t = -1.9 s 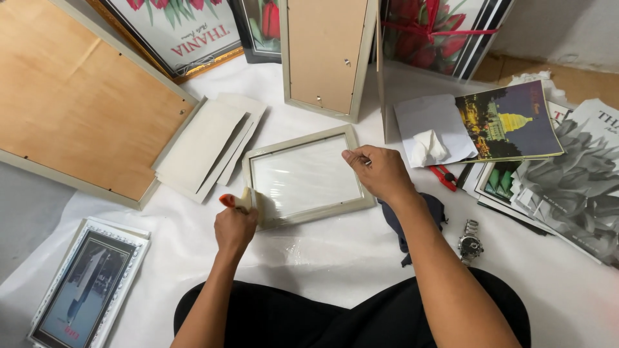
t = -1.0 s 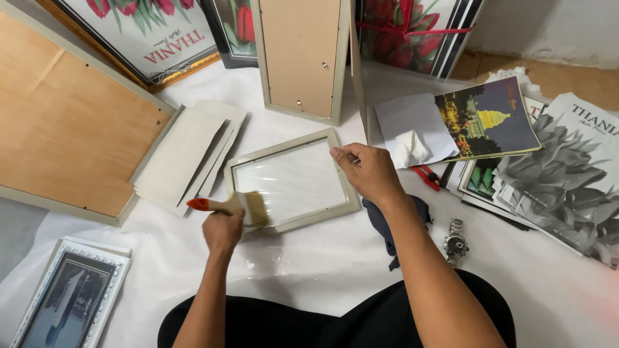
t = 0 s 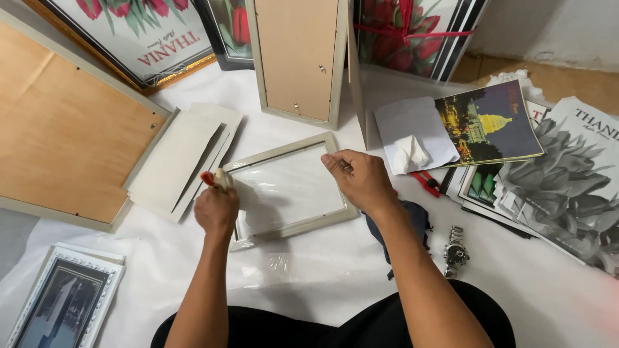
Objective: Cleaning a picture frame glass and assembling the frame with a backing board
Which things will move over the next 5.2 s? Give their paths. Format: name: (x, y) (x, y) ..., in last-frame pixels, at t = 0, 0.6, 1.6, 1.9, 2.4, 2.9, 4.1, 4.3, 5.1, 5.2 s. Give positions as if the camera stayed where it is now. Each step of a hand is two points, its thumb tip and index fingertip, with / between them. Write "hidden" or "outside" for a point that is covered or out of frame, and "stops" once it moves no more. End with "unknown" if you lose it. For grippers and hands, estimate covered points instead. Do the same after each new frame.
paintbrush with orange-tipped wooden handle: (221, 180) (297, 153) (262, 200) (299, 185) (264, 172) (310, 149) (175, 246) (176, 244) (179, 253) (175, 249)
left hand: (229, 191)/(226, 198) (308, 158)/(302, 169) (265, 213)/(260, 214) (309, 195)/(304, 206) (267, 185)/(263, 187) (321, 159)/(316, 171) (184, 245)/(193, 253) (187, 249)/(197, 253) (192, 257)/(205, 260) (185, 258)/(200, 256)
right hand: (324, 158)/(329, 165) (332, 153)/(335, 159) (321, 163)/(328, 169) (324, 161)/(331, 167) (321, 158)/(325, 165) (325, 157)/(330, 164) (332, 197)/(343, 202) (342, 204)/(355, 209) (336, 256)/(347, 251) (342, 255)/(347, 245)

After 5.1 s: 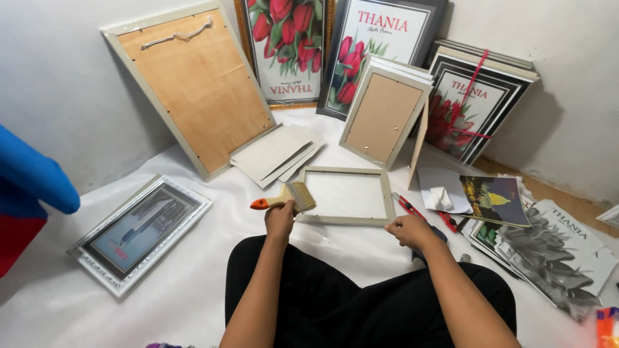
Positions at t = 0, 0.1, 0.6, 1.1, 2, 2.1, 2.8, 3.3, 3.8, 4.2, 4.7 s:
paintbrush with orange-tipped wooden handle: (286, 198) (288, 193) (290, 160) (276, 180) (355, 194) (357, 198) (312, 179) (336, 193) (359, 185) (302, 186) (359, 173)
left hand: (296, 202)/(296, 211) (297, 199)/(296, 206) (300, 166)/(293, 167) (277, 177)/(271, 180) (360, 192)/(352, 189) (363, 195)/(354, 193) (315, 180)/(307, 191) (341, 194)/(334, 191) (365, 184)/(357, 184) (305, 187)/(299, 191) (363, 173)/(360, 180)
right hand: (387, 230)/(391, 235) (391, 231)/(391, 232) (386, 235)/(387, 237) (368, 216)/(366, 216) (380, 206)/(374, 208) (380, 203)/(375, 205) (384, 215)/(377, 211) (382, 215)/(378, 218) (378, 213)/(375, 218) (379, 212)/(374, 212) (381, 210)/(377, 212)

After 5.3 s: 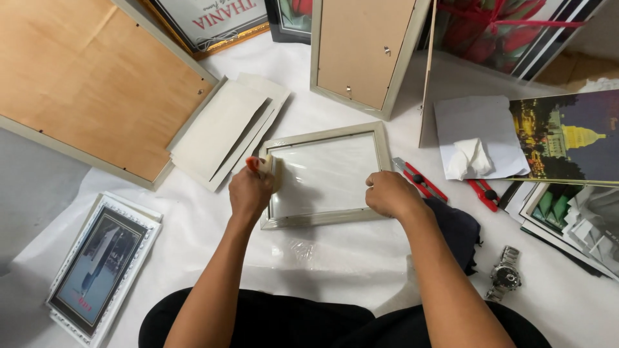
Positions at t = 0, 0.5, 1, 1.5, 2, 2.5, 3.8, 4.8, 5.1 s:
paintbrush with orange-tipped wooden handle: (264, 169) (262, 172) (281, 161) (275, 168) (307, 172) (307, 167) (365, 164) (496, 222) (535, 224)
left hand: (268, 176)/(266, 170) (264, 177)/(262, 176) (284, 169)/(278, 161) (277, 182)/(270, 179) (303, 185)/(304, 168) (300, 172)/(308, 162) (345, 182)/(359, 168) (473, 229)/(468, 225) (533, 204)/(538, 198)
right hand: (375, 194)/(372, 189) (374, 192)/(372, 183) (369, 186)/(368, 176) (368, 185)/(367, 175) (369, 182)/(366, 173) (370, 181)/(367, 171) (375, 167)/(368, 167) (410, 135)/(401, 145) (438, 125)/(426, 136)

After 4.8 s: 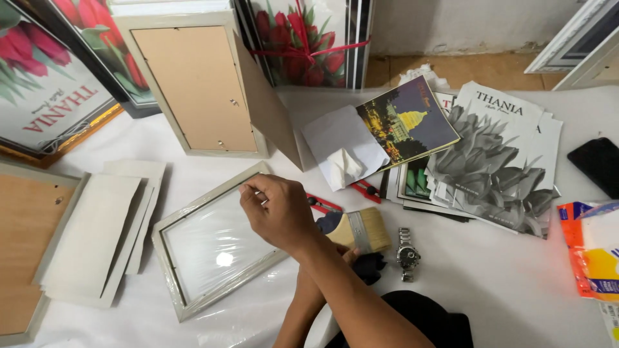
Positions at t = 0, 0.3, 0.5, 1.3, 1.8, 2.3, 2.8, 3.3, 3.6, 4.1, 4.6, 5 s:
printed sheet with Capitol photo and red logo on reverse: (402, 124) (402, 124) (403, 123) (417, 132) (436, 96) (418, 107) (278, 248) (232, 303) (235, 278) (213, 229) (229, 213) (240, 220)
left hand: (355, 236)/(353, 233) (388, 197)/(391, 190) (400, 179)/(405, 172) (404, 160)/(401, 160) (404, 129)/(394, 136) (376, 127)/(376, 130) (224, 247)/(234, 250) (173, 284)/(181, 281) (78, 301)/(116, 254) (126, 271)/(129, 261) (160, 264)/(152, 252) (181, 265)/(158, 266)
right hand: (245, 189)/(245, 199) (263, 174)/(260, 185) (281, 162)/(274, 169) (284, 162)/(274, 166) (289, 158)/(282, 164) (253, 196)/(241, 187) (270, 195)/(243, 182) (232, 256)/(232, 238) (260, 214)/(261, 210) (258, 215)/(261, 205) (279, 217)/(281, 205) (284, 220)/(291, 196)

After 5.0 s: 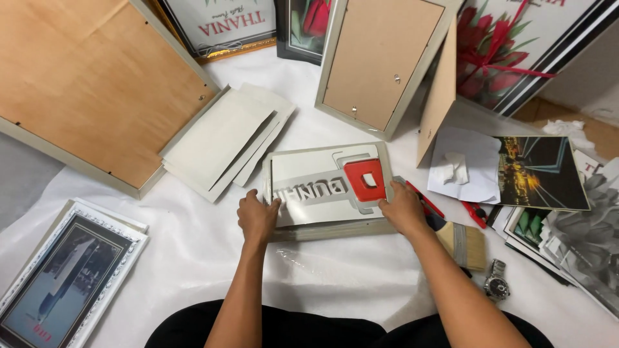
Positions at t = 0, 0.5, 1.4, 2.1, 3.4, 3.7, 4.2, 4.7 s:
printed sheet with Capitol photo and red logo on reverse: (329, 187) (329, 200) (324, 196) (325, 197) (327, 195) (327, 196) (325, 204) (325, 204)
clear plastic film strip: (309, 264) (309, 264) (309, 264) (309, 264) (309, 264) (309, 264) (309, 264) (321, 282)
left hand: (279, 202)/(255, 194) (278, 207)/(261, 215) (315, 219)/(306, 200) (328, 217)/(311, 196) (342, 208)/(306, 177) (346, 220)/(311, 178) (333, 230)/(317, 190) (331, 293)/(330, 267)
right hand: (381, 203)/(393, 185) (384, 198)/(397, 192) (357, 221)/(363, 199) (358, 221)/(363, 199) (371, 202)/(367, 186) (378, 199)/(375, 185) (386, 201)/(383, 184) (368, 206)/(364, 197)

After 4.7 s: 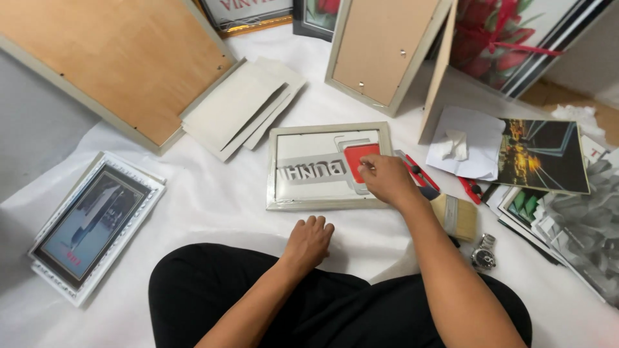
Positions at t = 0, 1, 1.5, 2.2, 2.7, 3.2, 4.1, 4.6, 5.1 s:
clear plastic film strip: (317, 246) (317, 185) (322, 161) (324, 167) (323, 182) stops
left hand: (325, 254)/(326, 230) (303, 154)/(306, 153) (321, 178)/(314, 160) (287, 175)/(262, 167) (294, 190)/(276, 170) (326, 207)/(309, 172) (296, 203)/(295, 200) (291, 210)/(296, 210) (310, 215)/(301, 193)
right hand: (364, 170)/(362, 164) (330, 220)/(344, 227) (344, 179)/(349, 170) (368, 181)/(385, 161) (365, 190)/(383, 171) (342, 204)/(353, 176) (366, 204)/(362, 199) (375, 211)/(370, 211) (357, 209)/(363, 194)

